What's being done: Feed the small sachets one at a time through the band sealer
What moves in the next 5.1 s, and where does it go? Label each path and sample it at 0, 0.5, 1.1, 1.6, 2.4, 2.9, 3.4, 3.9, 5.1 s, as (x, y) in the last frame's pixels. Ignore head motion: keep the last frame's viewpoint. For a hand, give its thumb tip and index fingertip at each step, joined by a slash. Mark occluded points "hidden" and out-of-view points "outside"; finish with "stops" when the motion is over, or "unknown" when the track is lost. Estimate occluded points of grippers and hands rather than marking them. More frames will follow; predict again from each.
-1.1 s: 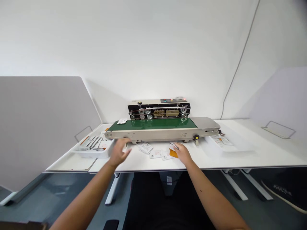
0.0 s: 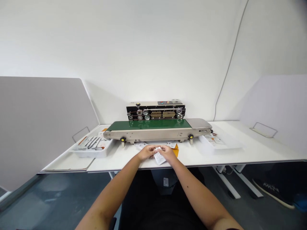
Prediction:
white printed sachet: (159, 157) (158, 155) (188, 118) (179, 118) (162, 117) (162, 117) (162, 117) (162, 117) hidden
white printed sachet: (171, 146) (171, 146) (171, 146) (171, 146) (169, 148) (152, 156) (156, 155) (168, 132) (161, 120)
right hand: (157, 150)/(158, 150) (159, 148)/(160, 148) (189, 119)/(189, 118) unknown

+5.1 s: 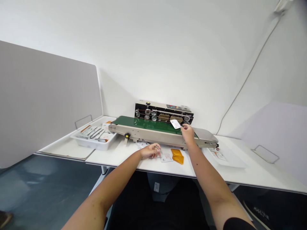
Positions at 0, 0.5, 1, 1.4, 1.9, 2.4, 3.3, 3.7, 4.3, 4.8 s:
white printed sachet: (176, 124) (166, 123) (169, 123) (174, 122) (174, 122) (174, 122) (174, 122) (174, 122) (174, 122) hidden
orange sachet: (178, 158) (178, 158) (178, 158) (178, 158) (174, 154) (184, 153) (179, 154) (180, 153) (163, 154) (161, 153)
right hand: (180, 126)/(182, 125) (167, 124)/(168, 124) unknown

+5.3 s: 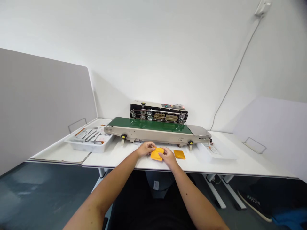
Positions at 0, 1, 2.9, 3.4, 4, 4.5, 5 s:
orange sachet: (157, 154) (159, 152) (173, 120) (157, 118) stops
orange sachet: (179, 154) (179, 154) (179, 154) (177, 153) (164, 151) (159, 151) (159, 158)
right hand: (159, 153)/(158, 150) (162, 150)/(163, 150) (177, 118)/(179, 119) (177, 152)/(177, 147) (163, 153)/(163, 151) (160, 149)/(161, 147) (159, 156)/(158, 153)

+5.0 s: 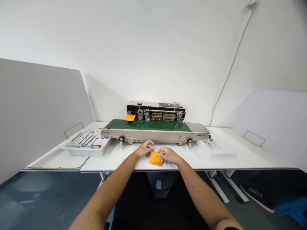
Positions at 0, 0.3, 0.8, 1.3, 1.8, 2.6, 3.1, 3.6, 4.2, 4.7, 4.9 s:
orange sachet: (156, 158) (186, 117) (177, 117) (162, 119) (162, 119) (162, 119) (162, 119) (162, 119) (162, 119) hidden hidden
white printed sachet: (163, 153) (163, 153) (163, 153) (160, 153) (163, 151) (161, 156) (166, 154) (181, 120) (163, 119) stops
left hand: (155, 147)/(153, 145) (155, 145)/(153, 143) (155, 146)/(154, 144) (155, 146)/(154, 145) (156, 152)/(157, 146) (157, 154)/(157, 151) (155, 149)/(155, 146) stops
right hand: (158, 155)/(158, 153) (188, 119)/(189, 118) unknown

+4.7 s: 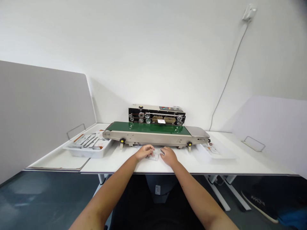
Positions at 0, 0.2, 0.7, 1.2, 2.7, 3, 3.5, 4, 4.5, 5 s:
white printed sachet: hidden (160, 150) (159, 153) (157, 152) hidden (172, 123) (155, 123) stops

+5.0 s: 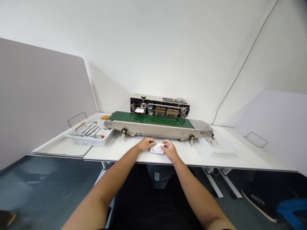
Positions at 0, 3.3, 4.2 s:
white printed sachet: (157, 149) hidden (182, 116)

